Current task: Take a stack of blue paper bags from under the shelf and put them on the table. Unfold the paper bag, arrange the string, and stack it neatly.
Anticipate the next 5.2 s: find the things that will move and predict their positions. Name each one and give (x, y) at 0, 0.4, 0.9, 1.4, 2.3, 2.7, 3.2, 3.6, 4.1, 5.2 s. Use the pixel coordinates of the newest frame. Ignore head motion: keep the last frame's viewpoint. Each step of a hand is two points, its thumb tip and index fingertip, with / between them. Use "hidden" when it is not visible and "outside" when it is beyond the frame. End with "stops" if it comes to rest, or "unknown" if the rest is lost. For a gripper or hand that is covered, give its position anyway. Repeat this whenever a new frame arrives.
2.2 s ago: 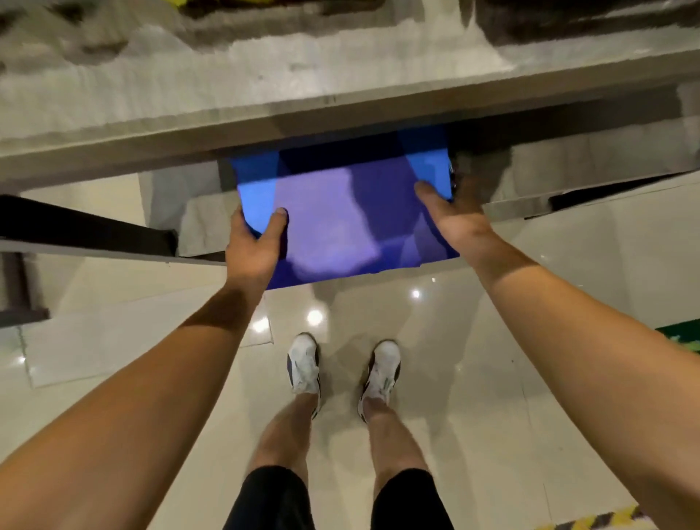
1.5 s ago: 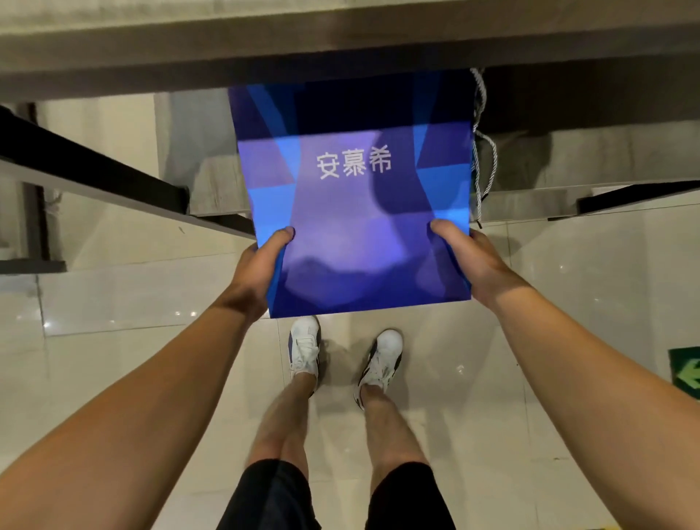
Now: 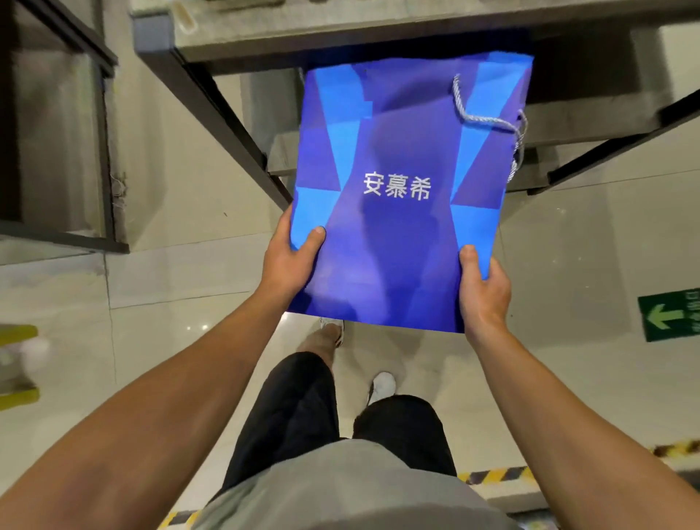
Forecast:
stack of blue paper bags: (399, 197) (395, 258) (214, 293) outside outside outside outside outside outside outside
left hand: (320, 225)/(302, 202) (306, 360)/(283, 318) outside/(10, 473) outside outside outside outside outside outside outside
right hand: (470, 248)/(459, 262) (496, 359)/(482, 368) (309, 426)/(313, 416) outside outside outside outside outside outside unknown

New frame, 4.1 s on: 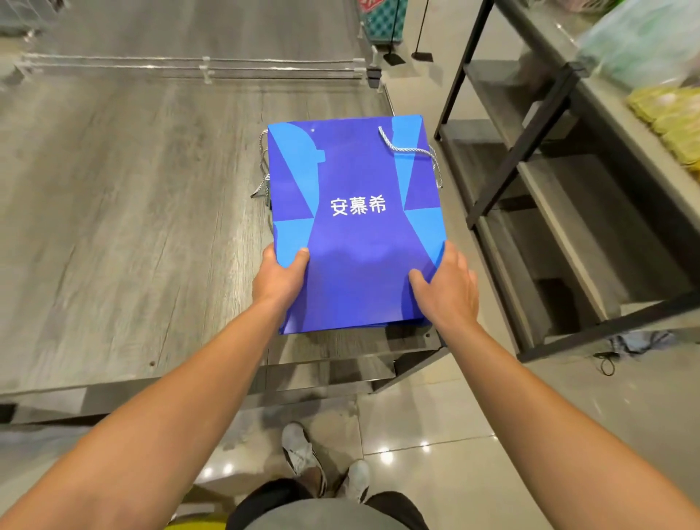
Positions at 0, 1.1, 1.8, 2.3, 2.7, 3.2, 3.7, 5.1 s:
stack of blue paper bags: (357, 224) (346, 205) stops
blue paper bag with rope handles: hidden (212, 125) (59, 250) (97, 230) (95, 247) (79, 263) (65, 275) (66, 279)
left hand: (302, 246)/(284, 244) (129, 182)/(101, 158) (31, 329)/(32, 332) (47, 299)/(33, 277) (87, 316)/(102, 289) (63, 316)/(70, 288) (27, 310)/(29, 310) (41, 252)/(46, 248)
right hand: (411, 267)/(446, 240) (336, 155)/(358, 113) (161, 255)/(162, 234) (121, 284)/(132, 251) (153, 269)/(166, 247) (111, 293)/(122, 278) (118, 302)/(119, 288) (84, 296)/(81, 302)

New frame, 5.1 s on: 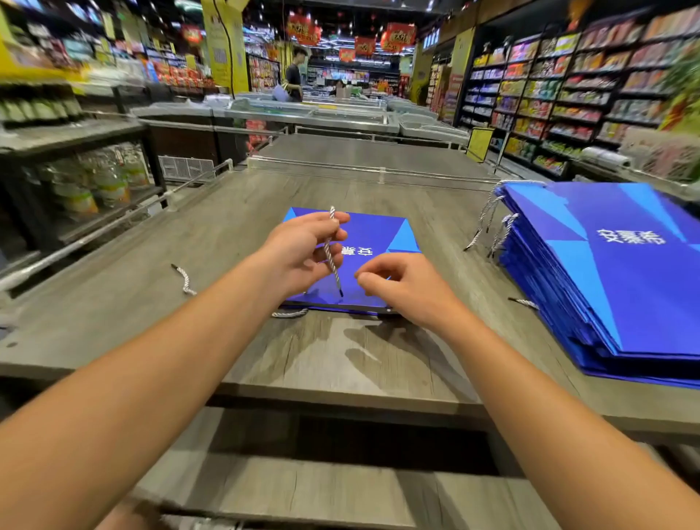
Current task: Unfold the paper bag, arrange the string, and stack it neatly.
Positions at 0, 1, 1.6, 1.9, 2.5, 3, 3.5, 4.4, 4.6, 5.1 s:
blue paper bag with rope handles: (350, 257) (345, 246) (338, 241) (336, 242) (334, 237) (332, 235) (339, 238) (362, 258) stops
left hand: (337, 225)/(349, 220) (359, 289)/(357, 282) (345, 278)/(350, 270) (345, 272)/(348, 270) (340, 249)/(340, 243) (357, 254)/(344, 258) (362, 283)/(343, 283) (336, 285)/(330, 254) (334, 290)/(330, 255) (343, 299)/(332, 255)
right hand: (361, 279)/(357, 285) (375, 266)/(374, 261) (368, 266)/(370, 269) (368, 267)/(371, 270) (369, 257)/(366, 263) (361, 250)/(360, 262) (370, 264)/(366, 263) (364, 246)/(366, 245) (366, 244)/(361, 240) (356, 253)/(376, 260)

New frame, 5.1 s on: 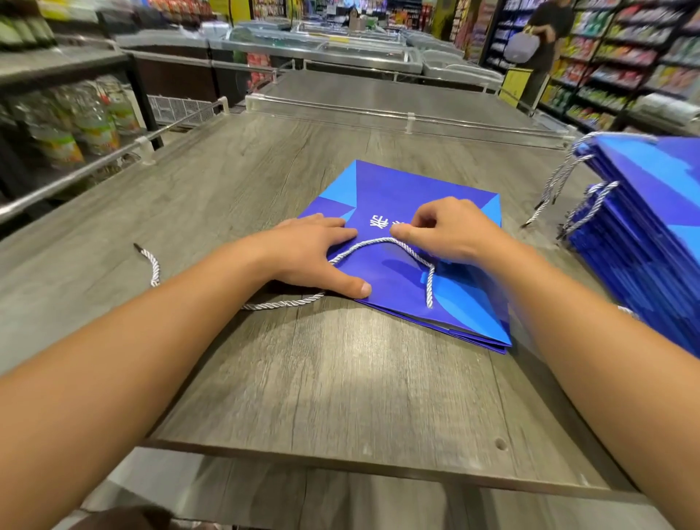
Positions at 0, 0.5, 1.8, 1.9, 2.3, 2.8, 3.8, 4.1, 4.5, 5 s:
blue paper bag with rope handles: (399, 240) (396, 237) (376, 215) (376, 211) (396, 201) (384, 153) (355, 173) (365, 183) (364, 191) (382, 196)
left hand: (373, 301)/(355, 232) (370, 294)/(353, 230) (369, 253)/(335, 235) (368, 252)/(329, 245) (364, 222)/(357, 199) (362, 200)/(366, 177) (288, 173)/(302, 177) (326, 197)/(297, 179) (326, 226)/(313, 203) (335, 247)/(336, 220)
right hand: (389, 231)/(414, 241) (414, 228)/(422, 233) (435, 233)/(457, 222) (442, 219)/(465, 200) (447, 221)/(454, 217) (405, 204)/(423, 167) (428, 231)/(427, 207) (372, 261)/(371, 253) (416, 255)/(412, 261) (400, 231)/(396, 232)

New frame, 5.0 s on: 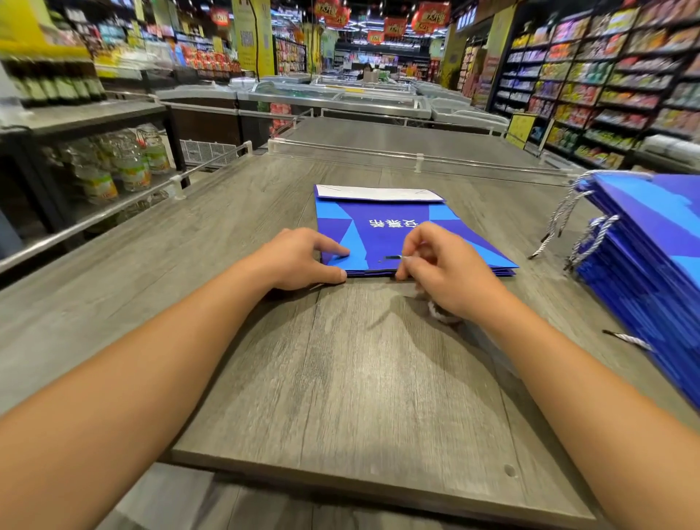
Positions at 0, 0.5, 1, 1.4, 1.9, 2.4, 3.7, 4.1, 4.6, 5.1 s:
blue paper bag with rope handles: (392, 227) (402, 234) (434, 247) (435, 247) (433, 247) (434, 248) (438, 269) (429, 274) stops
left hand: (347, 274)/(348, 249) (376, 278)/(374, 254) (384, 290)/(388, 272) (388, 279)/(386, 271) (374, 250)/(376, 238) (382, 256)/(375, 260) (405, 293)/(366, 274) (395, 305)/(375, 259) (406, 312)/(378, 268) (398, 310)/(382, 262)
right hand: (408, 260)/(405, 260) (409, 260)/(399, 256) (403, 262)/(395, 268) (398, 266)/(391, 273) (406, 260)/(386, 257) (403, 251)/(388, 253) (421, 257)/(432, 271) (461, 229)/(458, 244) (422, 282)/(420, 273) (437, 240)/(438, 245)

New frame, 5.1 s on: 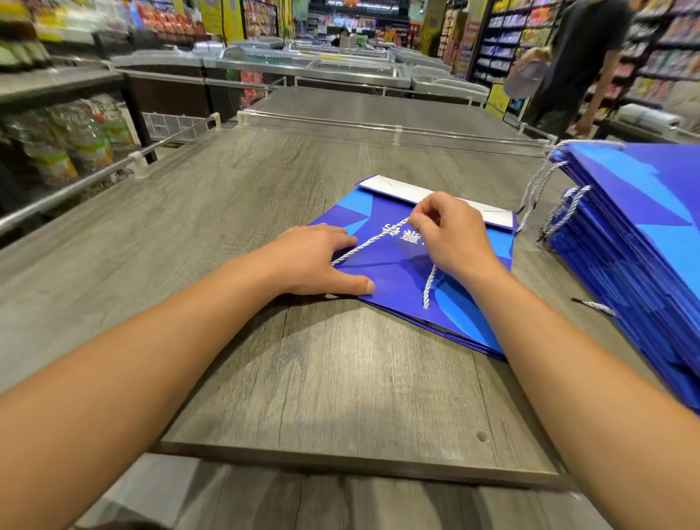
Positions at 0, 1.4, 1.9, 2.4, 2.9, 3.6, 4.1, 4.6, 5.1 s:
blue paper bag with rope handles: (407, 249) (369, 215) (362, 193) (390, 115) (394, 149) (380, 251) (373, 253) (379, 252) (217, 257)
left hand: (375, 287)/(359, 239) (351, 273)/(333, 224) (331, 194)/(334, 195) (249, 130)/(196, 104) (293, 164)/(268, 132) (334, 256)/(308, 213) (367, 263)/(357, 230) (353, 258)/(332, 227) (203, 276)/(193, 240)
right hand: (414, 216)/(415, 220) (454, 225)/(454, 205) (449, 238)/(432, 201) (472, 187)/(472, 195) (490, 158)/(497, 152) (433, 247)/(443, 228) (384, 251)/(387, 228) (425, 248)/(446, 230) (265, 284)/(290, 246)

